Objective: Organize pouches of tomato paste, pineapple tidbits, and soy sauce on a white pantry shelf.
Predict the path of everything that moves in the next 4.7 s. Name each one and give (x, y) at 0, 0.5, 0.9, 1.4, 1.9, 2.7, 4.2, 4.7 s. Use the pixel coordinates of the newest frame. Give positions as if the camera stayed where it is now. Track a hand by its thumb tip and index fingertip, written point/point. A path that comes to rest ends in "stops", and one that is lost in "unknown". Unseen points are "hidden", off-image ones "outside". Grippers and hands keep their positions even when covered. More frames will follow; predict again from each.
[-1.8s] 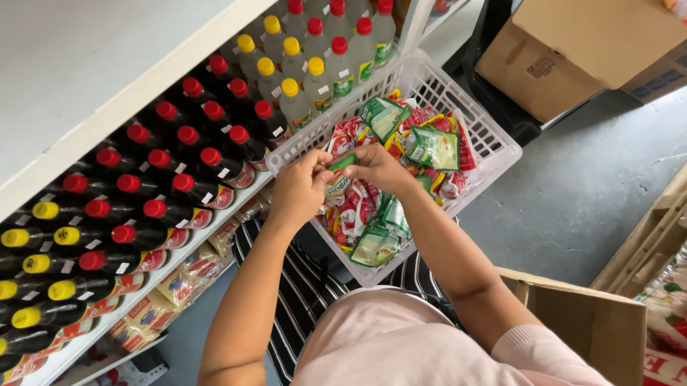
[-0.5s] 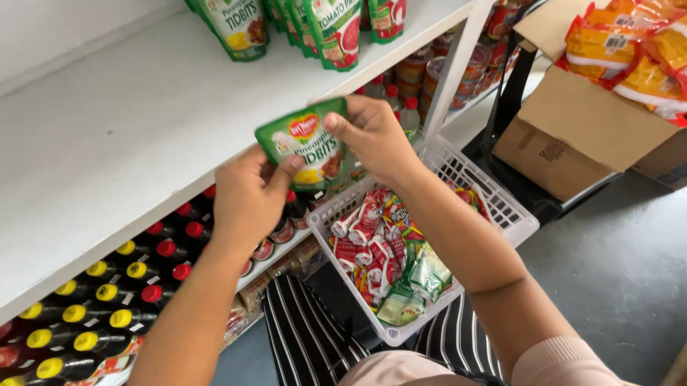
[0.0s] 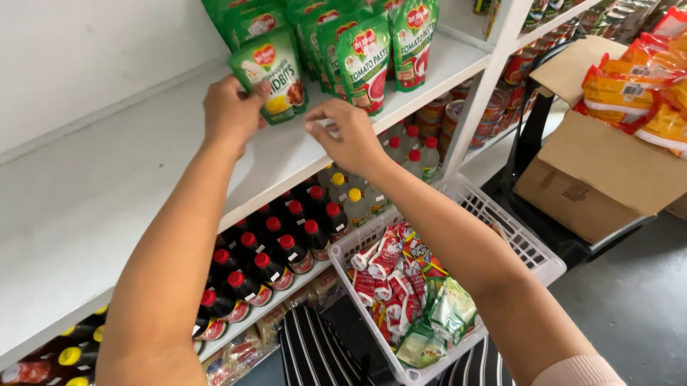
green pineapple tidbits pouch: (273, 77) (284, 85) (286, 81) (287, 83) (295, 103) stops
green pineapple tidbits pouch: (452, 309) (452, 309) (452, 309) (452, 309) (452, 309) (444, 301) (378, 274) (384, 265)
left hand: (269, 81)/(263, 86) (281, 89)/(275, 89) (283, 87)/(275, 94) (280, 85)/(268, 96) (365, 224)/(359, 224) (440, 306)/(424, 303) (359, 259)/(348, 249) (381, 283)/(381, 272)
right hand: (310, 122)/(311, 113) (303, 150)/(311, 134) (303, 150)/(312, 133) (305, 151)/(315, 134) (401, 229)/(399, 223) (433, 234)/(432, 229) (380, 256)/(373, 260) (388, 248)/(375, 256)

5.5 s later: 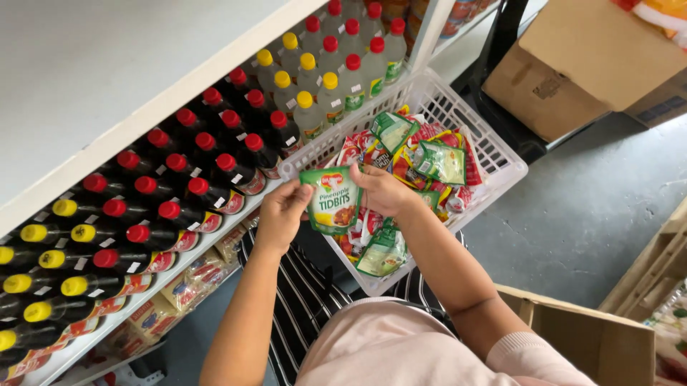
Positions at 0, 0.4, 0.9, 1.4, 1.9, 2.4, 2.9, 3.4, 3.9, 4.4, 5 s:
green pineapple tidbits pouch: (332, 199) (321, 154) outside outside outside outside stops
green pineapple tidbits pouch: (426, 200) (426, 200) (426, 200) (426, 200) (426, 200) (426, 200) (408, 203) (392, 189) (348, 165) (341, 193) (331, 192)
left hand: (305, 185)/(313, 184) (286, 142)/(294, 145) outside outside outside (300, 71)/(292, 35) (403, 210)/(390, 192) (383, 193)/(370, 188) (328, 192)/(317, 197) (316, 178)/(319, 182) (303, 176)/(306, 176)
right hand: (354, 162)/(334, 173) (351, 111)/(330, 132) outside outside outside (376, 105)/(365, 99) (406, 136)/(404, 131) (419, 136)/(420, 130) (372, 138)/(359, 142) (349, 168)/(344, 175) (346, 168)/(337, 174)

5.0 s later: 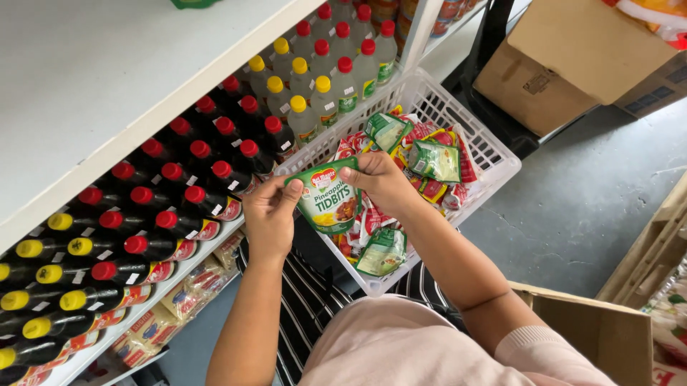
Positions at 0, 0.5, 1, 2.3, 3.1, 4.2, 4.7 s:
green pineapple tidbits pouch: (327, 197) (279, 110) outside outside stops
green pineapple tidbits pouch: (382, 252) (382, 252) (382, 252) (382, 252) (389, 248) (373, 200) (339, 177)
left hand: (298, 182)/(302, 182) (289, 138)/(275, 121) outside (322, 135)/(316, 126) (367, 261)/(395, 231) (345, 203)/(357, 197) (317, 205)/(318, 199)
right hand: (341, 172)/(333, 178) (340, 80)/(312, 63) outside (379, 94)/(362, 90) (375, 167)/(371, 167) (416, 144)/(408, 147) (356, 186)/(346, 179)

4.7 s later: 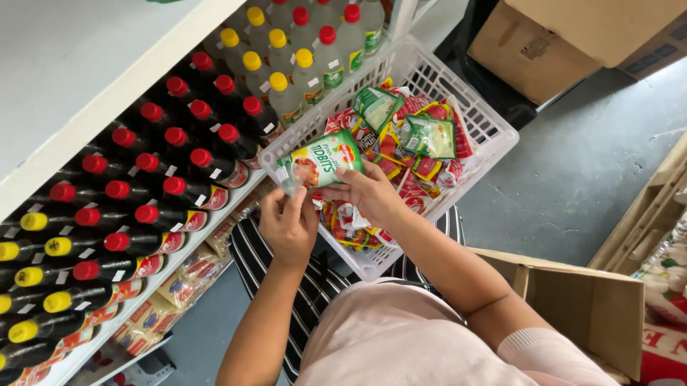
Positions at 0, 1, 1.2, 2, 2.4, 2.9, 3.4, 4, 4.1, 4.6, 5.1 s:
green pineapple tidbits pouch: (323, 162) (298, 172) (299, 172) (289, 197) (293, 201) (283, 201) (152, 135) outside outside outside outside
left hand: (302, 193)/(301, 186) (293, 213)/(268, 195) (297, 214)/(258, 197) (273, 177)/(276, 184) (276, 174)/(270, 182) (259, 181)/(260, 180) (196, 188)/(162, 146) outside outside outside outside
right hand: (343, 171)/(332, 163) (317, 175)/(315, 158) (317, 174)/(316, 159) (300, 184)/(292, 180) (293, 186)/(295, 181) (304, 165)/(302, 184) (237, 72)/(256, 112) (47, 18)/outside (54, 36)/outside (64, 53)/(61, 1) (54, 52)/outside

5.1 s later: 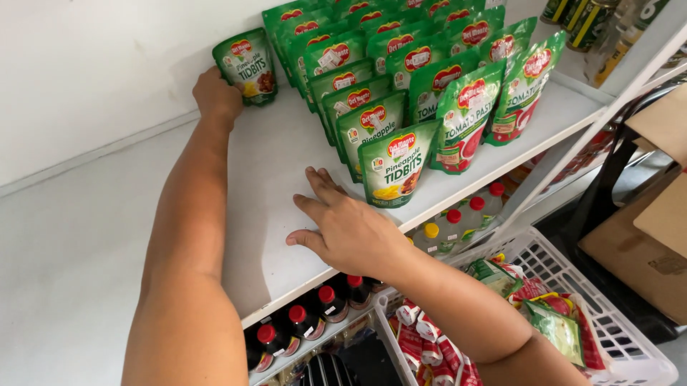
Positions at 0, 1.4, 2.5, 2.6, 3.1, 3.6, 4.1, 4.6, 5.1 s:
green pineapple tidbits pouch: (248, 69) hidden hidden hidden hidden hidden hidden (245, 37) (245, 37)
green pineapple tidbits pouch: (495, 277) (495, 277) (491, 293) (488, 319) (454, 346) (435, 345) (427, 338) (341, 225) (247, 69)
left hand: (239, 86)/(229, 77) (348, 295)/(350, 287) (468, 288)/(466, 286) (469, 302)/(466, 297) (443, 324)/(436, 315) (422, 324)/(416, 320) (420, 338)/(406, 321) (337, 241)/(315, 214) (245, 74)/(226, 65)
right hand: (290, 238)/(300, 198) (400, 318)/(388, 306) (505, 306)/(521, 280) (492, 308)/(482, 297) (467, 324)/(450, 326) (442, 318)/(432, 329) (439, 306)/(421, 312) (443, 243)/(418, 209) (285, 211)/(281, 165)

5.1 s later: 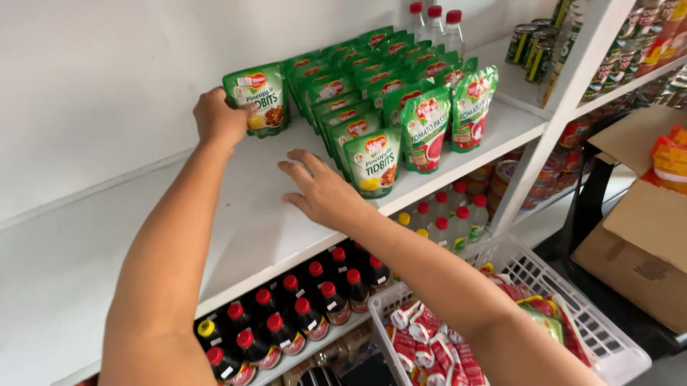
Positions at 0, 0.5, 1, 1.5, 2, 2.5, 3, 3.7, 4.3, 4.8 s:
green pineapple tidbits pouch: (259, 101) (268, 102) (269, 103) (272, 107) (280, 100) hidden hidden hidden hidden hidden
green pineapple tidbits pouch: (544, 325) (544, 325) (544, 325) (544, 325) (544, 325) (503, 294) (492, 287) (427, 324) (415, 334) (412, 333)
left hand: (257, 105)/(243, 99) (263, 109)/(257, 107) (264, 108)/(253, 106) (267, 115)/(251, 113) (315, 143)/(294, 140) (454, 319)/(450, 312) (450, 328)/(446, 324) (419, 312)/(416, 308) (408, 318)/(399, 309) (399, 312)/(391, 307)
right hand: (284, 199)/(281, 163) (292, 203)/(295, 172) (291, 204)/(293, 171) (290, 200)/(297, 176) (336, 223)/(342, 214) (491, 301)/(496, 279) (483, 308)/(482, 275) (438, 326)/(422, 296) (415, 317)/(413, 318) (410, 308)/(407, 308)

